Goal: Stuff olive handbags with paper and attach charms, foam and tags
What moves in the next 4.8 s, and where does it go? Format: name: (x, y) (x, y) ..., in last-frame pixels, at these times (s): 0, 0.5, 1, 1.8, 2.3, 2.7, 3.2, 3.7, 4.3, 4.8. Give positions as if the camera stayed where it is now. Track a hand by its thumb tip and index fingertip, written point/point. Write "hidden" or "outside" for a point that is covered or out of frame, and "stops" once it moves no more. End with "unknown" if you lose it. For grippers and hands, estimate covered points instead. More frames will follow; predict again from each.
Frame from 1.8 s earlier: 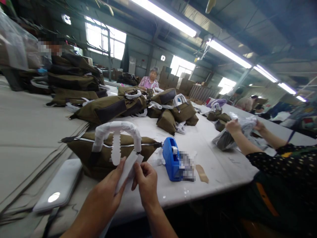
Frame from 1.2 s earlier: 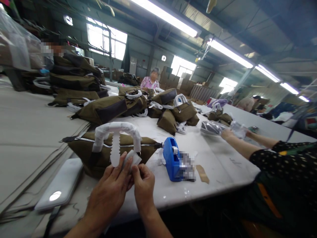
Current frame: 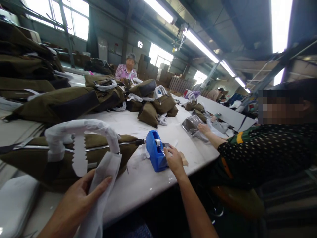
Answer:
white foam sleeve: (101, 192) (100, 192) (99, 194) (97, 198) (94, 198) (98, 196) (103, 198) (103, 197) (94, 198) (97, 195)
left hand: (112, 173)/(110, 170) (113, 174)/(110, 170) (114, 173)/(110, 170) (113, 176)/(112, 170) (109, 178)/(115, 175) (113, 174)/(113, 165) (117, 171)/(114, 166) (116, 170)/(110, 160) (95, 208)/(91, 193) (96, 207)/(94, 191)
right hand: (164, 148)/(164, 150) (170, 156)/(168, 157) (168, 168)/(166, 171) (112, 163)/(115, 174) (115, 168)/(117, 182) (113, 172)/(105, 165) (99, 210)/(102, 199) (104, 203)/(103, 205) (151, 158)/(147, 155) (166, 150)/(164, 151)

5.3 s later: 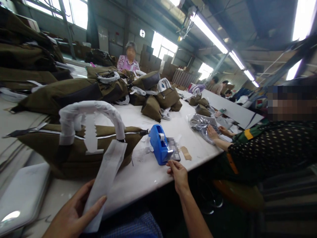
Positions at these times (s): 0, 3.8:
white foam sleeve: (105, 184) (154, 162)
right hand: (169, 161)/(168, 163) (195, 130)/(193, 134)

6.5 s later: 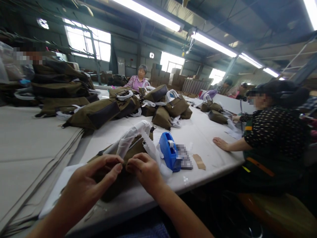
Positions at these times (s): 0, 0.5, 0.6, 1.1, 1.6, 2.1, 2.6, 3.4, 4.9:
brown barcode hang tag: hidden (134, 170) (132, 169) (130, 168) (121, 177) (118, 180) (117, 179) (121, 176) (121, 177)
left hand: (123, 169)/(122, 164) (124, 165)/(126, 162) (125, 164)/(126, 162) (121, 161)/(123, 161) (120, 161)/(122, 161) (120, 160)/(120, 161) (118, 162)/(120, 160) unknown
right hand: (128, 165)/(126, 165) (133, 158)/(133, 159) (132, 157)/(131, 157) (131, 154)/(133, 152) (129, 156)/(130, 151) (126, 158)/(128, 152) (124, 156)/(123, 153) (125, 160)/(120, 161) (123, 160)/(123, 158)

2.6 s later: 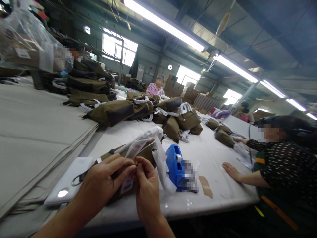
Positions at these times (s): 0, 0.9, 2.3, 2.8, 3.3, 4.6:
olive handbag with wrapped handles: (126, 165) (126, 165) (126, 165) (126, 165) (128, 171) (128, 157)
white foam sleeve: (164, 172) (164, 172) (164, 172) (162, 173) (161, 173) (147, 149)
brown barcode hang tag: (127, 184) (132, 182) (131, 184) (130, 189) (130, 189) (118, 141)
right hand: (139, 162)/(137, 159) (138, 166)/(134, 166) (136, 165)/(136, 164) (170, 160)/(169, 155) (156, 152)/(162, 142) (124, 145)/(126, 137)

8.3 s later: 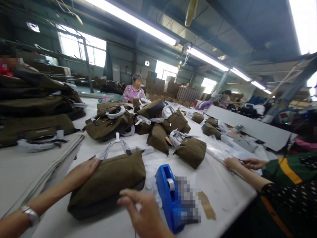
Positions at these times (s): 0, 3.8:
olive handbag with wrapped handles: (109, 183) (77, 156)
left hand: (101, 158)/(102, 161) (86, 89)/(94, 91)
right hand: (122, 200)/(118, 195) (115, 195)/(118, 175)

